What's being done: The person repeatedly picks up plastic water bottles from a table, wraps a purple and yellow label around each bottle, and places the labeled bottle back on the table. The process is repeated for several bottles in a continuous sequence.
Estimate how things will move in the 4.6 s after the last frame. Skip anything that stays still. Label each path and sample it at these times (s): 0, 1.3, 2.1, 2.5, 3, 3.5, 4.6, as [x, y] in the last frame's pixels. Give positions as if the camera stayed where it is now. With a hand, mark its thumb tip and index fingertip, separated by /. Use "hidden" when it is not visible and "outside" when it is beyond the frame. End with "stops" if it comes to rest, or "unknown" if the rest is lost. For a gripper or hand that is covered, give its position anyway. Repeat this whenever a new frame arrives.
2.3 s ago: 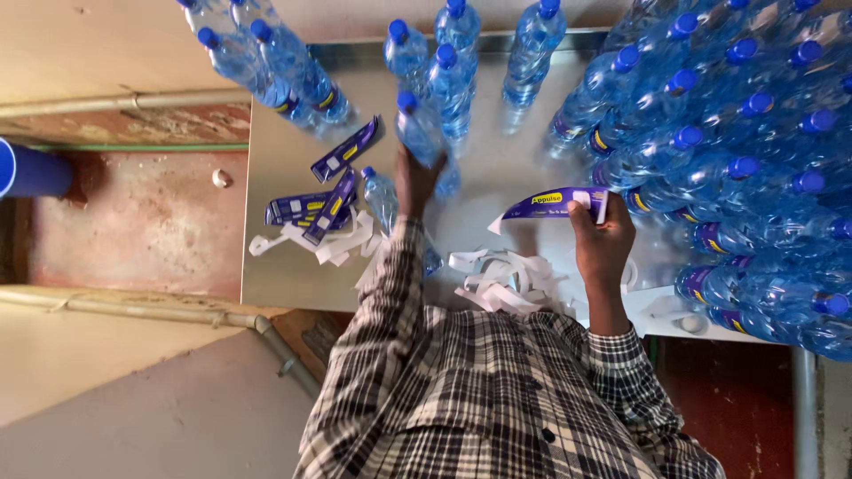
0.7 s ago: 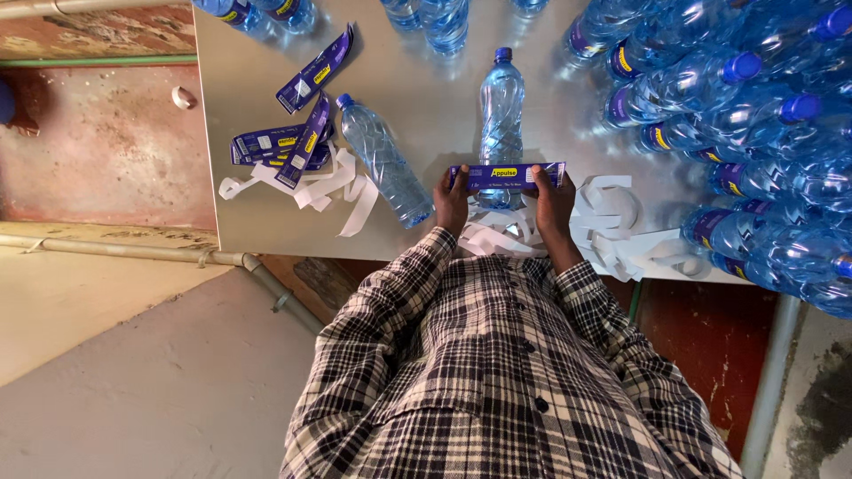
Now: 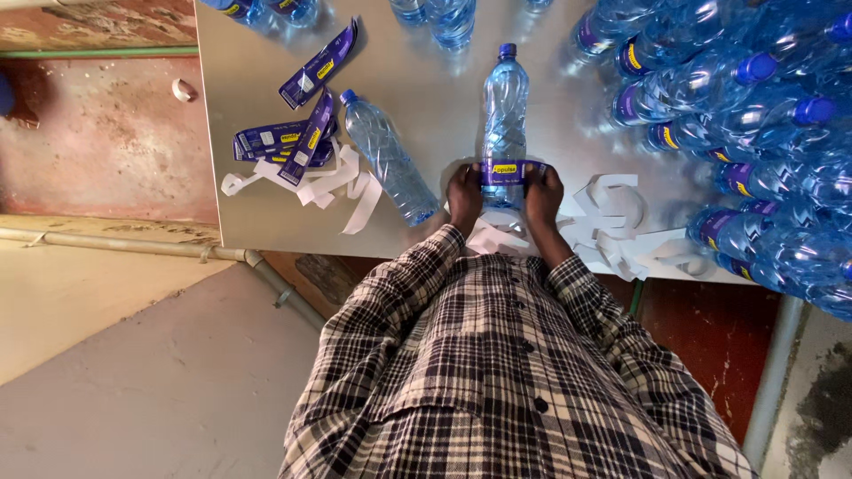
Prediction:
blue plastic water bottle: [505, 128] [513, 122] [536, 156] [622, 90] [621, 81] stops
purple and yellow label: [505, 170] [500, 176] [503, 202] [571, 109] [579, 99] stops
purple and yellow label: [321, 65] [321, 65] [321, 65] [321, 65] [327, 59] [312, 55] [531, 160]
purple and yellow label: hidden hidden hidden hidden hidden [278, 86] [304, 91]
left hand: [487, 154]/[492, 159] [472, 144]/[476, 147] [456, 104]/[455, 98] [311, 139]/[308, 138] [334, 63]/[336, 60] [342, 40]/[329, 42] [511, 149]/[506, 132]
right hand: [526, 156]/[526, 162] [506, 119]/[500, 105] [505, 183]/[527, 142] [599, 55]/[686, 60] [614, 130]/[658, 104] [623, 161]/[650, 143] [558, 171]/[549, 172]

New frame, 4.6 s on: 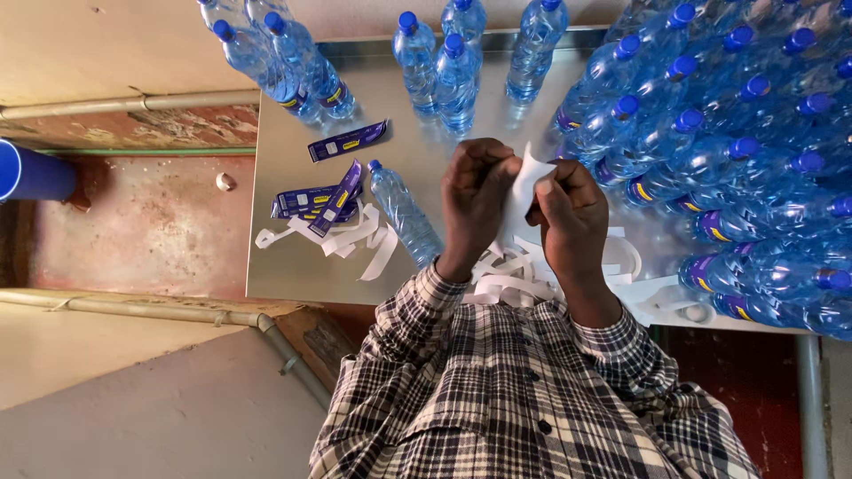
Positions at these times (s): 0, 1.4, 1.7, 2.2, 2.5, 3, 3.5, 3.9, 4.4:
purple and yellow label: [527, 186] [605, 180] [562, 209] [551, 205] [550, 206] [548, 198] [489, 188] [460, 174] [444, 139]
left hand: [511, 165]/[506, 153] [495, 223]/[480, 196] [555, 199]/[559, 200] [561, 218]/[563, 207] [551, 202]/[561, 202] [550, 204]/[554, 196] [442, 156]/[451, 151] [405, 150]/[412, 144] [459, 158]/[460, 146]
right hand: [549, 189]/[543, 193] [633, 186]/[634, 187] [579, 210]/[581, 216] [571, 208]/[561, 205] [584, 203]/[564, 196] [582, 205]/[563, 191] [529, 180]/[520, 184] [517, 210]/[508, 212] [540, 250]/[540, 224]

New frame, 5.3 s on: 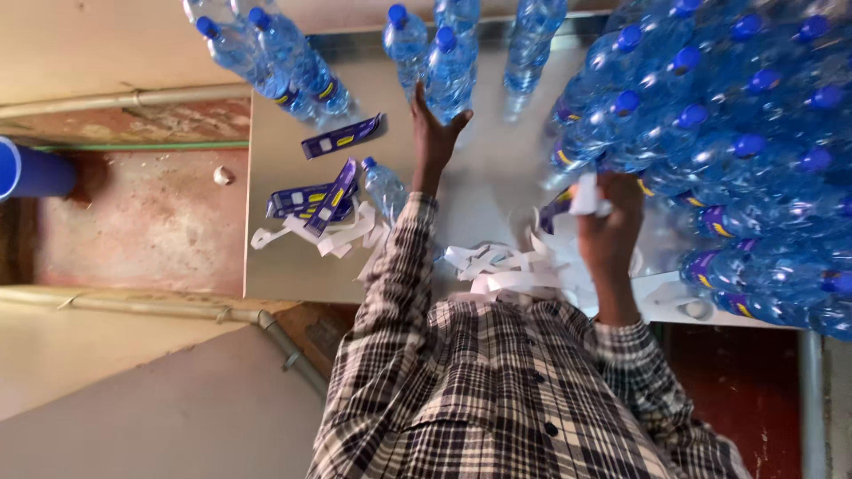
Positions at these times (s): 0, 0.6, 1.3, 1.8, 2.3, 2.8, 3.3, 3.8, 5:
blue plastic water bottle: [450, 77] [468, 148] [473, 160] [473, 160] [473, 160] [475, 161] [464, 163] [473, 158] [536, 192]
purple and yellow label: [575, 200] [524, 179] [482, 199] [483, 201] [483, 200] [486, 202] [469, 204] [475, 202] [509, 246]
left hand: [484, 101]/[415, 60] [498, 149]/[462, 157] [451, 184]/[451, 192] [451, 185]/[450, 196] [452, 182]/[451, 196] [461, 183]/[463, 196] [463, 193]/[458, 197] [460, 180]/[458, 184] [465, 156]/[485, 156]
right hand: [578, 192]/[589, 196] [535, 158]/[543, 171] [500, 184]/[508, 191] [503, 181]/[509, 188] [503, 180]/[509, 185] [498, 182]/[498, 191] [480, 204]/[474, 182] [451, 143]/[485, 147] [512, 235]/[543, 224]

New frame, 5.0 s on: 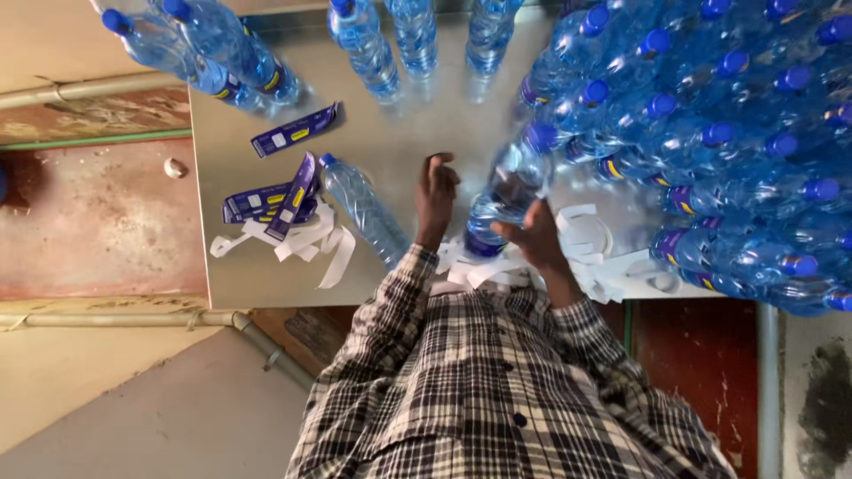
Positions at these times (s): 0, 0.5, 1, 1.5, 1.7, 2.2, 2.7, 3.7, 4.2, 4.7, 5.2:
blue plastic water bottle: [510, 193] [584, 169] [582, 162] stops
purple and yellow label: [485, 239] [545, 177] stops
purple and yellow label: [293, 197] [293, 197] [295, 192] [444, 187] [466, 199] [497, 216] [531, 171] [503, 219] [492, 205] [397, 168] [475, 189]
white backing paper strip: hidden hidden hidden hidden hidden [482, 251] [466, 176] hidden hidden hidden hidden
white backing paper strip: hidden hidden hidden hidden hidden hidden hidden hidden [516, 205] [495, 209] hidden
left hand: [433, 151]/[454, 149] [262, 198]/[262, 199] [293, 205]/[291, 199] [427, 229]/[420, 226] [443, 236]/[445, 217] [488, 220]/[497, 208] [447, 188]/[442, 185] [505, 209]/[501, 207] [459, 203]/[466, 199] [307, 166]/[320, 161] [473, 237]/[483, 230]
right hand: [488, 231]/[518, 216] [561, 169]/[612, 149] [601, 190]/[625, 175] [466, 183]/[466, 169] [490, 187]/[491, 183] [504, 219]/[507, 208] [568, 181]/[580, 171] [502, 244]/[514, 201] [524, 220]/[540, 200] [529, 241]/[527, 226] [523, 227]/[510, 188]

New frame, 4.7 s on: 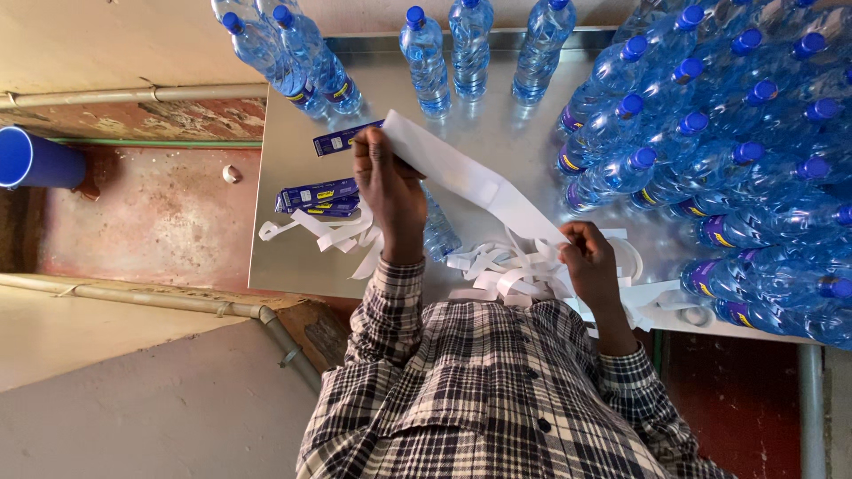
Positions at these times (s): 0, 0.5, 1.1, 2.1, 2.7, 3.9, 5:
blue plastic water bottle: [437, 226] [437, 226] [437, 226] [388, 195] [401, 201] [401, 201] [411, 202]
purple and yellow label: [446, 162] [517, 180] [548, 209] [464, 232] [432, 240] [440, 242] [432, 238]
left hand: [371, 147]/[382, 146] [510, 225]/[520, 221] [443, 207]/[441, 207] [463, 280]/[414, 246] [401, 245]/[406, 253] [410, 242]/[419, 251] [408, 241]/[413, 248]
right hand: [560, 251]/[559, 237] [557, 228]/[546, 199] [565, 180]/[579, 174] [463, 210]/[474, 208] [450, 221]/[461, 217] [451, 219]/[462, 220] [389, 211]/[413, 200]

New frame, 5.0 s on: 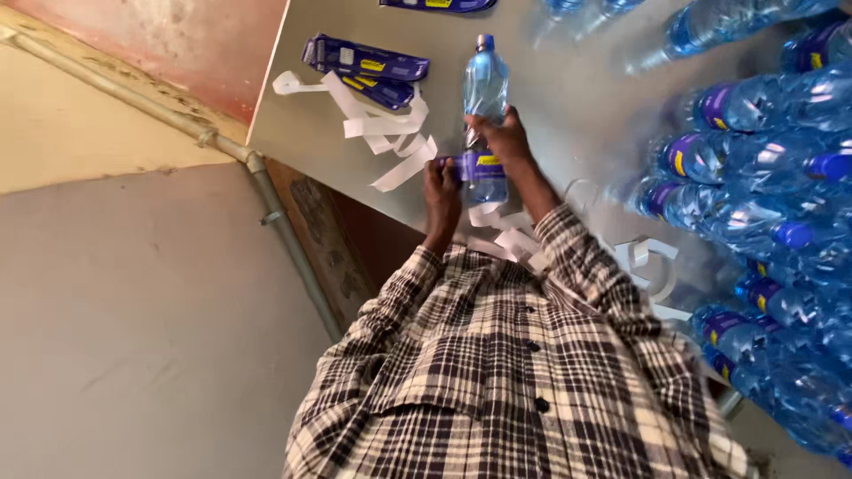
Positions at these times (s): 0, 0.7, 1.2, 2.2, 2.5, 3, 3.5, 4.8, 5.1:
blue plastic water bottle: [486, 120] [582, 112] [679, 124] [737, 119] [741, 107] stops
purple and yellow label: [482, 164] [524, 191] [555, 196] hidden hidden [666, 114] stops
purple and yellow label: [369, 63] [369, 63] [369, 63] [369, 63] [369, 63] [363, 56] [449, 72] [740, 198] [606, 233]
left hand: [452, 155]/[454, 164] [506, 105]/[512, 97] [561, 101]/[562, 84] [675, 142]/[729, 61] [709, 138]/[752, 51] [412, 62]/[411, 57] [443, 75]/[450, 62] [522, 148]/[510, 154] [563, 216]/[566, 171]
right hand: [446, 110]/[476, 103] [608, 136]/[551, 84] [673, 158]/[629, 78] [670, 132]/[759, 127] [629, 170]/[682, 149] [607, 179]/[639, 153] [584, 161]/[613, 115] [796, 221]/[803, 211] [628, 221]/[634, 215]

